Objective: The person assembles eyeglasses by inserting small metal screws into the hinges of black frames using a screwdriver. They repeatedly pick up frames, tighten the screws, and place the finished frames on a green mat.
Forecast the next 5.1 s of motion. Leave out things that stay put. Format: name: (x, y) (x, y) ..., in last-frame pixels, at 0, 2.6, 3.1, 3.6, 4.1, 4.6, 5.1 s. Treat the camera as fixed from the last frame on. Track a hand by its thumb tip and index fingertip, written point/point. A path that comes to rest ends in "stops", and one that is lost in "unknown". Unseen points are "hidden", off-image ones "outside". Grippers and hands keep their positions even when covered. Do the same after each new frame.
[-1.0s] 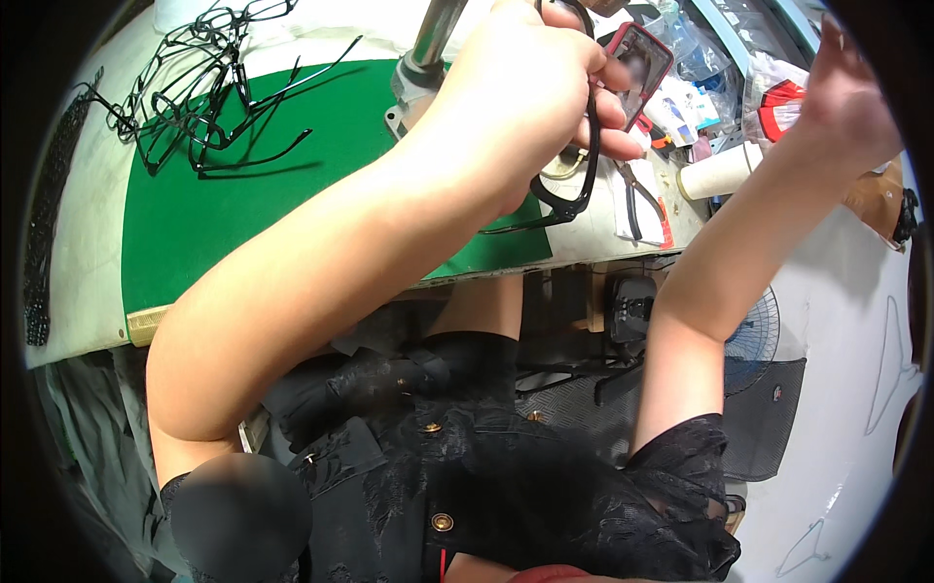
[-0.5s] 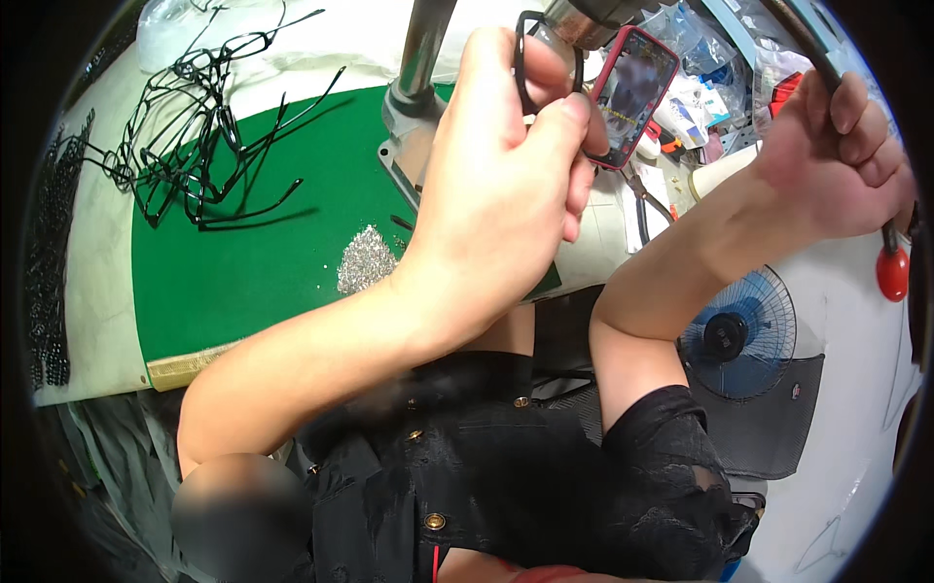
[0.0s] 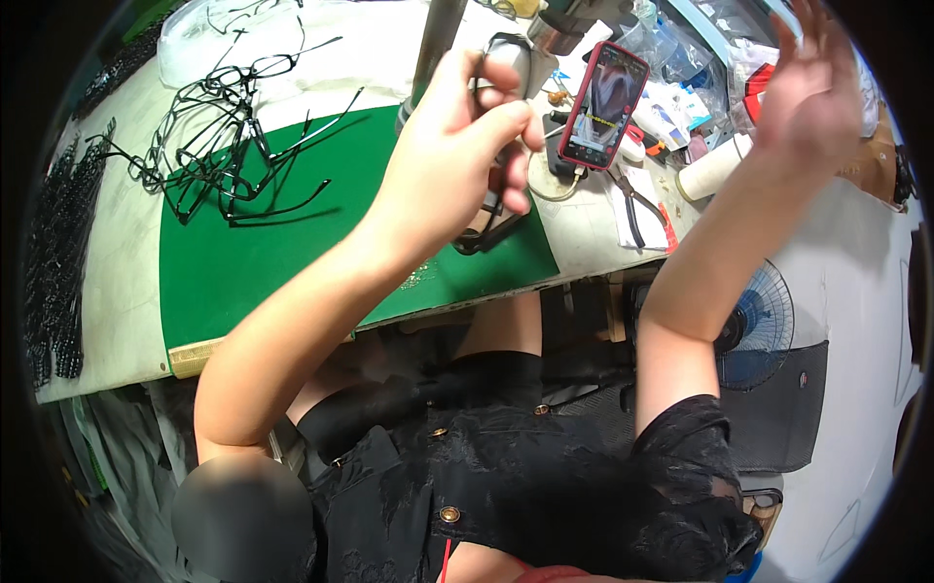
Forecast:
black eyeglass frame: (499, 138) (518, 135) (518, 138) (413, 92) (226, 199) (167, 343) (242, 318)
left hand: (533, 109)/(522, 92) (543, 89)/(538, 74) (542, 96)/(537, 83) (434, 63)/(439, 16) (186, 252)/(193, 209) (103, 269)/(128, 223) (221, 316)/(244, 296)

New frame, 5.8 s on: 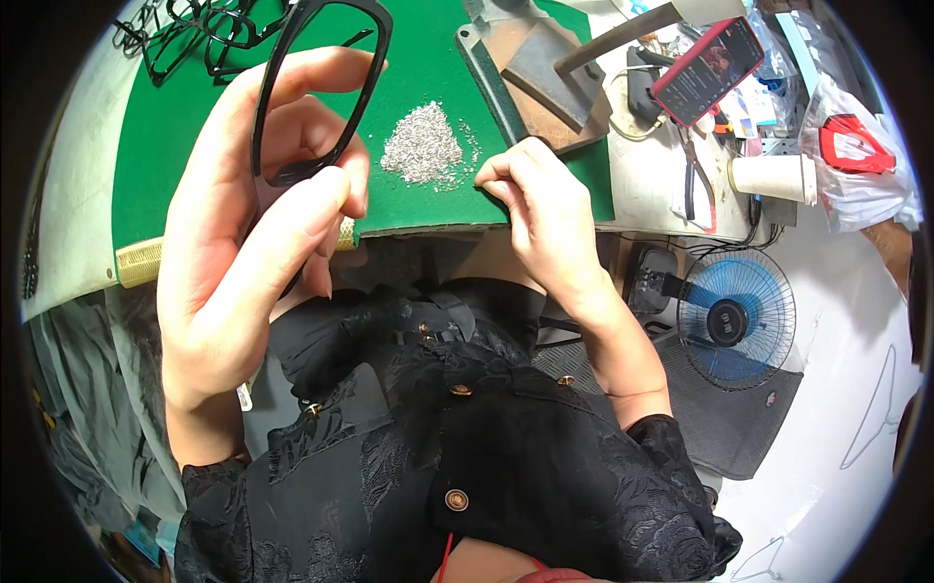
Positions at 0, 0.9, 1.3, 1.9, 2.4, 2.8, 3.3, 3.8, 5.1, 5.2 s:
black eyeglass frame: (292, 172) (303, 162) (589, 191) (566, 159) (618, 261) (617, 261) (616, 264) (608, 279) stops
left hand: (332, 170)/(339, 60) (322, 166)/(350, 52) (613, 222)/(624, 72) (632, 185)/(598, 84) (598, 327)/(615, 239) (587, 329)/(610, 233) (597, 339)/(619, 251) (598, 343)/(619, 260) (628, 330)/(632, 249) (626, 327)/(631, 247)
right hand: (496, 186)/(495, 176) (487, 182)/(493, 180) (586, 117)/(583, 122) (574, 134)/(574, 145) (682, 203)/(669, 185) (665, 191)/(661, 184) (666, 194)/(664, 182) (677, 197)/(660, 185) (681, 176)/(671, 168) (678, 175)/(671, 163)

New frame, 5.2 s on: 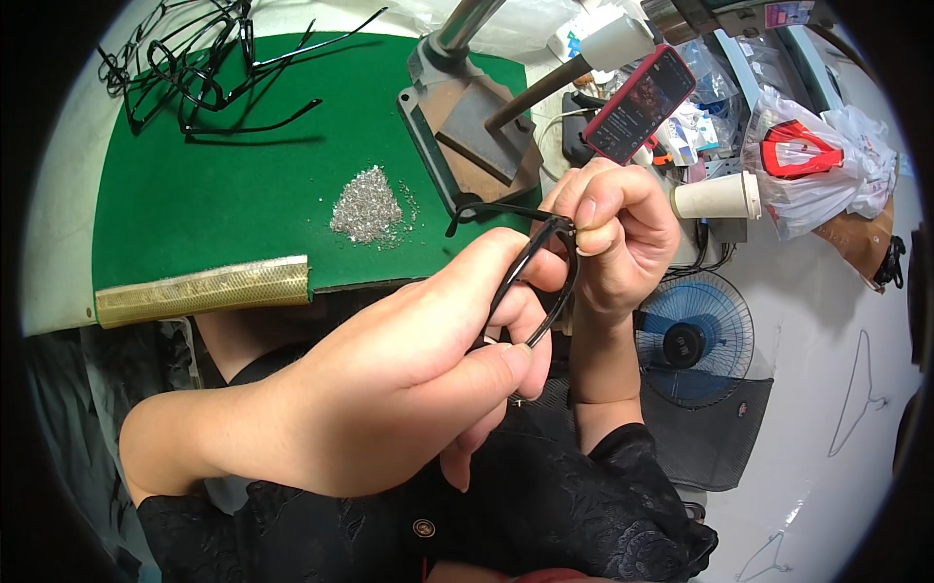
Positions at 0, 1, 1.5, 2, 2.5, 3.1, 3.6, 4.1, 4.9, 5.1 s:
black eyeglass frame: (518, 313) (634, 115) (646, 137) (628, 84) (627, 105) (556, 131) (257, 187) (248, 208) (211, 126) (165, 150)
left hand: (532, 357)/(544, 287) (659, 73)/(649, 72) (666, 94)/(661, 92) (654, 100)/(633, 90) (659, 82)/(636, 64) (509, 177)/(533, 157) (293, 190)/(304, 59) (287, 211)/(288, 110) (225, 166)/(252, 12) (144, 115)/(173, 40)
right hand: (583, 218)/(578, 208) (649, 170)/(637, 164) unknown

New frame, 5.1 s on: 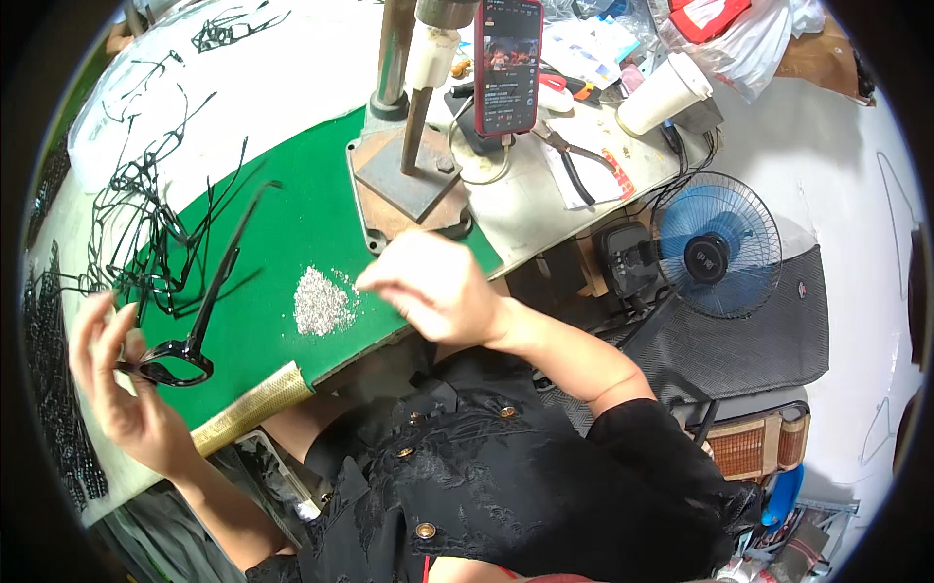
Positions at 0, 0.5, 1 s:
black eyeglass frame: (153, 364) (175, 383) (100, 399)
left hand: (128, 351)/(111, 306) (116, 391)/(129, 355) (108, 403)/(105, 403)
right hand: (390, 277)/(380, 260) (387, 316)/(365, 299) (394, 308)/(380, 299)

